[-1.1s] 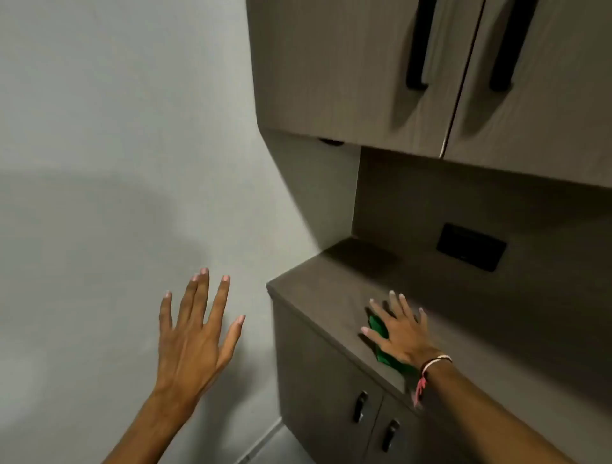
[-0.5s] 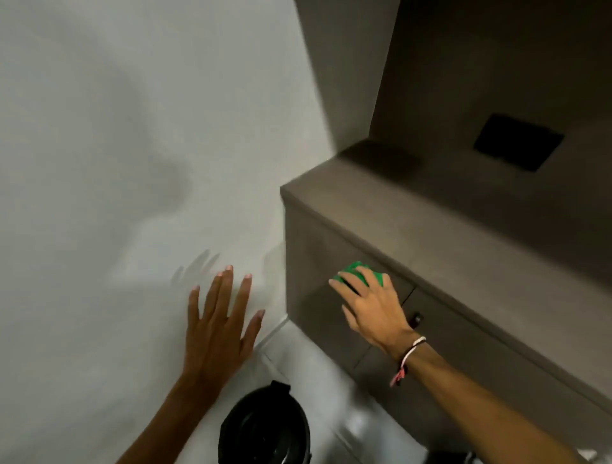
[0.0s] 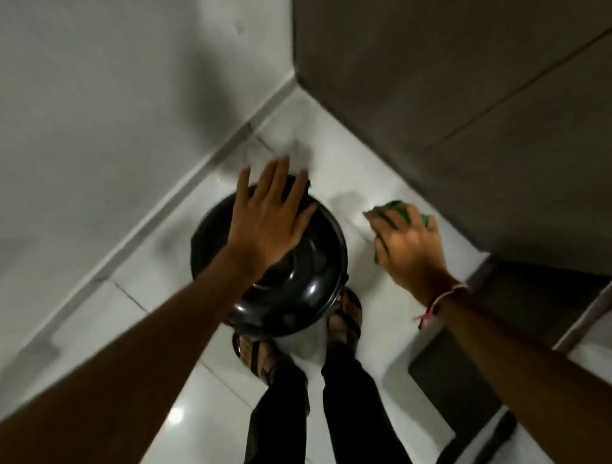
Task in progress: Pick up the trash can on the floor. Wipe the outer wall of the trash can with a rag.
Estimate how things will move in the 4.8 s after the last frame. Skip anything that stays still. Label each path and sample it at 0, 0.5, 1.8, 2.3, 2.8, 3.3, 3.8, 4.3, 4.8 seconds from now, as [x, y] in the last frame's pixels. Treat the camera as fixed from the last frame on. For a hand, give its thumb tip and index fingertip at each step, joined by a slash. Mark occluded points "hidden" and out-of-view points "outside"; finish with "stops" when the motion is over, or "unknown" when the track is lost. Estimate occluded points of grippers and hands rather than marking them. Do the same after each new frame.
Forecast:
green rag: [397, 220] [337, 241] [191, 340] [222, 322] [288, 313] [221, 309] [243, 281] [277, 288] [252, 343]
black lidded trash can: [270, 260] [244, 288] [207, 332] [219, 333] [230, 335] [230, 332] [221, 324] [215, 337] [223, 363]
left hand: [313, 204]/[298, 172] [249, 234]/[237, 240] [169, 365]/[143, 340] unknown
right hand: [380, 242]/[370, 216] [338, 229]/[327, 211] [200, 360]/[175, 354] [232, 329]/[207, 317] [293, 298]/[284, 304] [220, 307]/[202, 304] [238, 271]/[226, 271] [275, 277]/[257, 270] [254, 346]/[239, 336]

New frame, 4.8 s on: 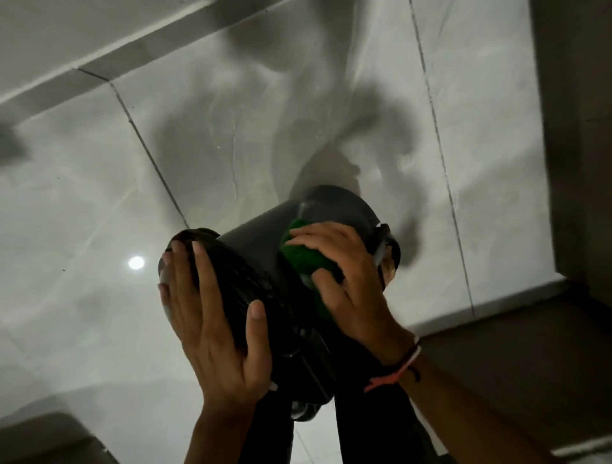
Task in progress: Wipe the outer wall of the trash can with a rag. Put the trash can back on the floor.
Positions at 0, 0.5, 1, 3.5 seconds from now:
green rag: [308, 262] [281, 287] [256, 269] hidden
black lidded trash can: [279, 282] [256, 313] [256, 325] [350, 214]
left hand: [249, 295]/[195, 244] [244, 323]/[204, 266] [242, 331]/[205, 275] [360, 2]/outside
right hand: [312, 269]/[289, 243] [280, 313]/[261, 279] [254, 270]/[234, 254] unknown

